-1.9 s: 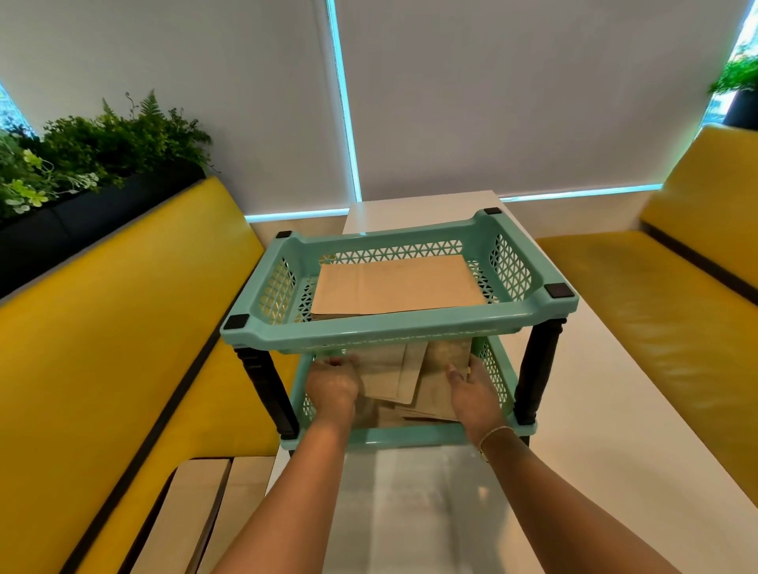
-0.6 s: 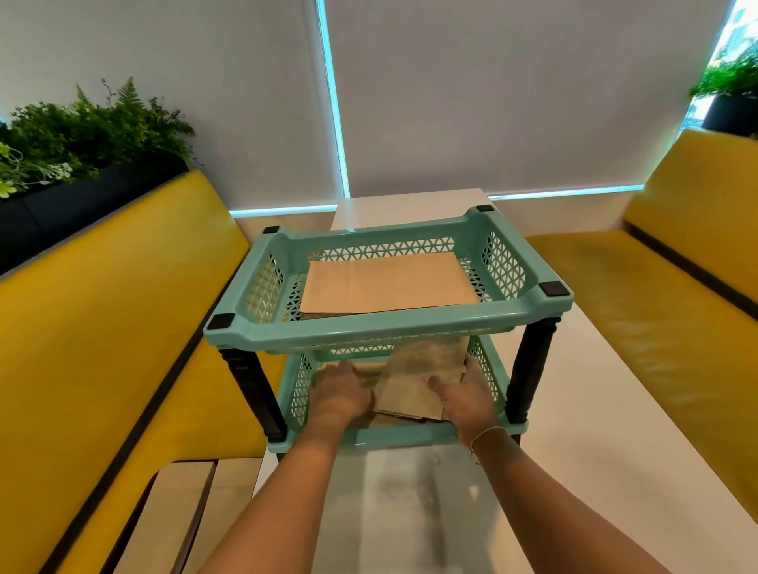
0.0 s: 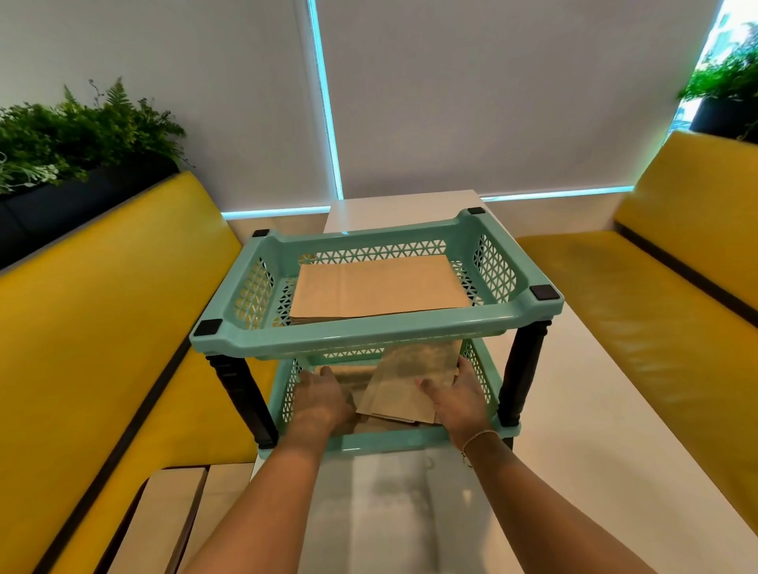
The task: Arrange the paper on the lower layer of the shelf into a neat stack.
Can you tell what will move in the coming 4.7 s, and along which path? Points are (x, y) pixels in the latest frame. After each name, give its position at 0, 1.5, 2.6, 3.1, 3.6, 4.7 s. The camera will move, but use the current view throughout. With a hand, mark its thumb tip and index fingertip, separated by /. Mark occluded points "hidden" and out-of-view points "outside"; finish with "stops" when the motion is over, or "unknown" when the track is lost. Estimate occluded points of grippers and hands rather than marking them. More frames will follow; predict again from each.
left hand: (357, 401)/(327, 387) (377, 383)/(367, 387) (363, 423)/(328, 370) (333, 378)/(318, 357) (257, 351)/(307, 370) (362, 416)/(330, 375)

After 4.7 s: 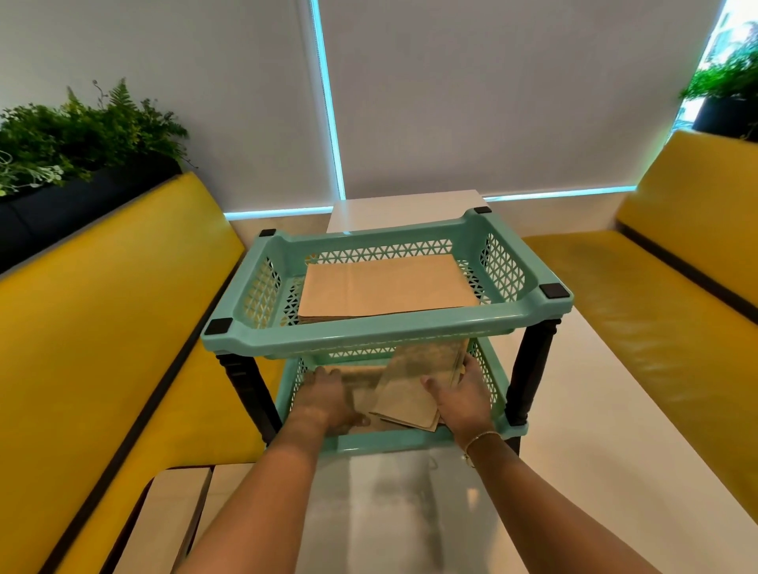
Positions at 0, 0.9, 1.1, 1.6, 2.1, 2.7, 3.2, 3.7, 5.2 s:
stack of brown paper bags: (417, 386) (414, 385) (414, 388) (413, 392) (411, 393) (416, 389) (420, 389) (398, 401) (436, 536)
left hand: (369, 415)/(336, 375) (360, 368)/(354, 369) (371, 375)/(367, 377) (367, 376)/(363, 369) (365, 399)/(356, 373) (354, 349)/(351, 346) (356, 355)/(366, 371) (382, 360)/(384, 371) (426, 558)/(386, 526)
right hand: (421, 375)/(450, 351) (426, 371)/(450, 352) (422, 373)/(449, 352) (419, 377)/(445, 352) (420, 378)/(446, 350) (426, 371)/(449, 350) (428, 370)/(441, 350) (427, 344)/(408, 350) (458, 542)/(482, 508)

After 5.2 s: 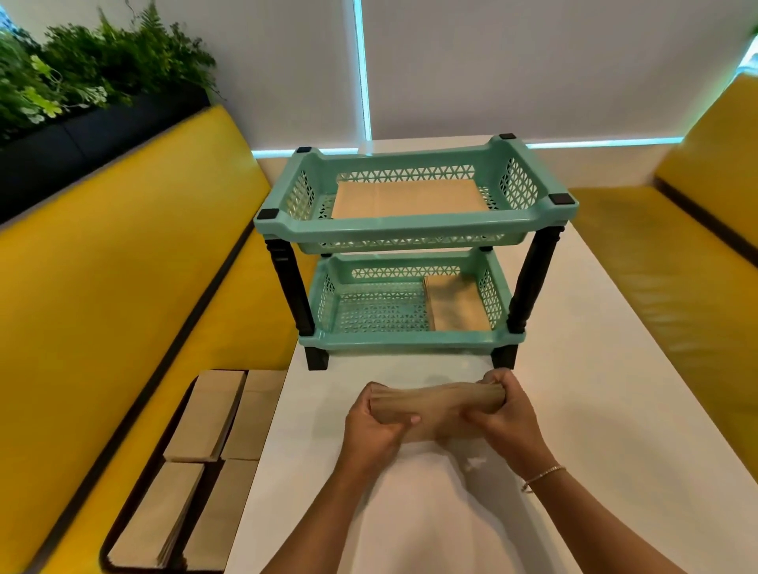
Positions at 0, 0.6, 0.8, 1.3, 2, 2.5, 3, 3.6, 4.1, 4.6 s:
stack of brown paper bags: (436, 409) (427, 390) (422, 330) (373, 295) (368, 303) stops
stack of brown paper bags: (456, 303) (456, 303) (456, 303) (456, 303) (448, 298) (451, 293) (430, 315) (426, 372) (430, 376) (437, 292)
left hand: (427, 423)/(396, 399) (402, 397)/(401, 378) (394, 328)/(373, 306) (365, 294)/(355, 301) (408, 302)/(401, 297) (439, 313)/(440, 318) (406, 339)/(412, 324) (418, 402)/(403, 379) (408, 408)/(405, 392) (422, 303)/(411, 304)
right hand: (454, 412)/(477, 390) (464, 382)/(452, 371) (441, 348)/(435, 332) (386, 305)/(392, 311) (452, 295)/(451, 300) (459, 304)/(462, 305) (427, 345)/(438, 311) (419, 414)/(430, 375) (431, 414)/(438, 377) (454, 305)/(453, 280)

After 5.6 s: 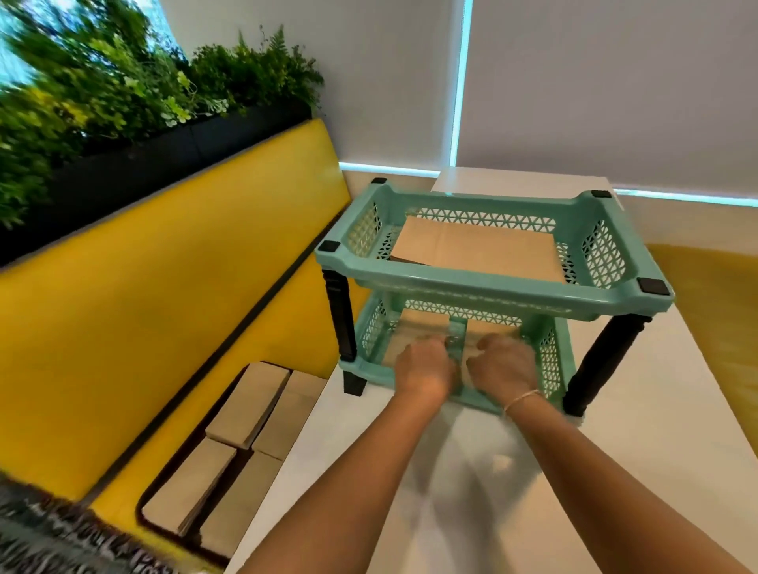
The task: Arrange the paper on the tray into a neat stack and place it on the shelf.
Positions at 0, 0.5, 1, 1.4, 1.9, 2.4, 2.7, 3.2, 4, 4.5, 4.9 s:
stack of brown paper bags: (240, 503) (240, 503) (240, 503) (241, 497) (247, 500) (220, 451) (246, 441) (446, 488) (479, 481) (462, 477) (462, 477)
small stack of brown paper bags: hidden hidden hidden hidden hidden hidden hidden hidden hidden (465, 535) (456, 558)
left hand: (444, 352)/(441, 351) (257, 394)/(257, 388) (204, 493)/(189, 490) (242, 520)/(205, 509) (244, 518)/(227, 523) (199, 466)/(203, 446) (198, 480)/(221, 422) (407, 482)/(411, 427) (422, 443)/(433, 420) (426, 534)/(414, 499) (440, 567)/(401, 489)
right hand: (479, 355)/(478, 352) (303, 401)/(298, 399) (219, 467)/(211, 472) (244, 464)/(251, 466) (243, 465)/(239, 472) (224, 425)/(237, 403) (260, 452)/(305, 371) (475, 510)/(482, 475) (514, 495)/(532, 467) (505, 572)/(514, 557) outside/(496, 561)

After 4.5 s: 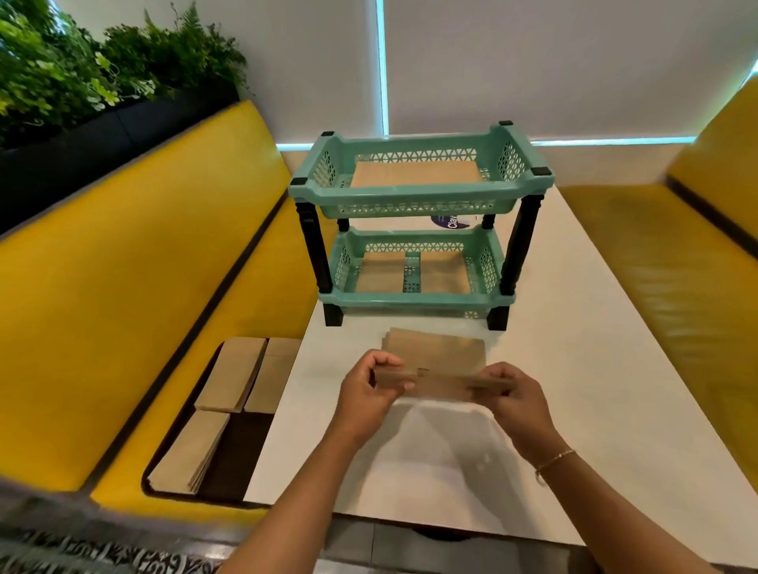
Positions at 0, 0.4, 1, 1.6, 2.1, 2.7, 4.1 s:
small stack of brown paper bags: (441, 383) (437, 399) (457, 383) (421, 387) (437, 409) (431, 398) (440, 269)
left hand: (412, 389)/(399, 365) (426, 406)/(389, 362) (435, 421)/(417, 400) (425, 394)/(413, 369) (420, 414)/(403, 391) (410, 403)/(404, 388) (424, 281)/(420, 277)
right hand: (473, 404)/(477, 390) (459, 415)/(465, 391) (445, 409)/(445, 385) (458, 416)/(447, 396) (466, 433)/(466, 397) (477, 382)/(451, 370) (459, 279)/(465, 277)

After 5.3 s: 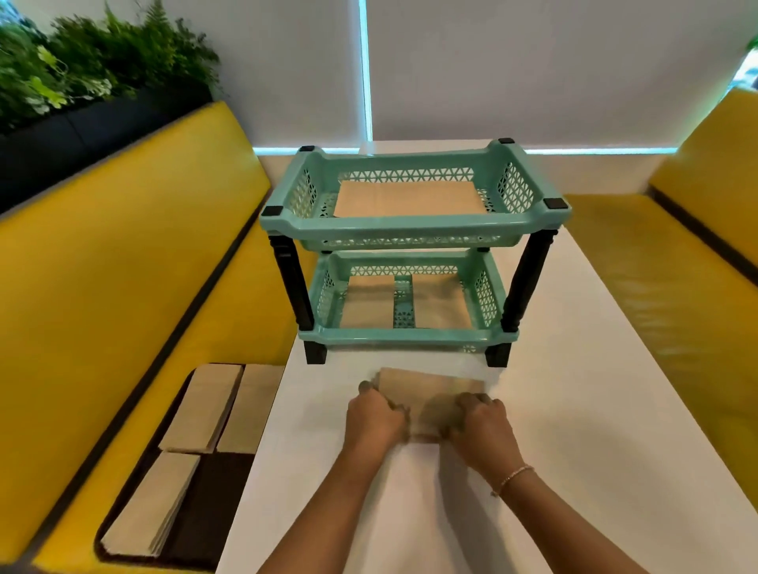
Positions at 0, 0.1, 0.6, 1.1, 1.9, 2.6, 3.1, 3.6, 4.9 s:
small stack of brown paper bags: hidden hidden hidden (459, 411) (456, 477) (455, 442) (434, 437) (444, 464) (434, 279)
left hand: (404, 403)/(374, 390) (405, 402)/(374, 387) (415, 398)/(399, 384) (423, 425)/(424, 400) (427, 470)/(419, 442) (461, 474)/(444, 438) (409, 450)/(400, 433) (424, 472)/(402, 447) (422, 284)/(404, 281)
right hand: (452, 420)/(454, 403) (445, 419)/(453, 411) (450, 418)/(453, 404) (477, 435)/(519, 387) (480, 489)/(489, 475) (452, 472)/(457, 439) (488, 464)/(491, 446) (477, 472)/(482, 447) (454, 293)/(455, 295)

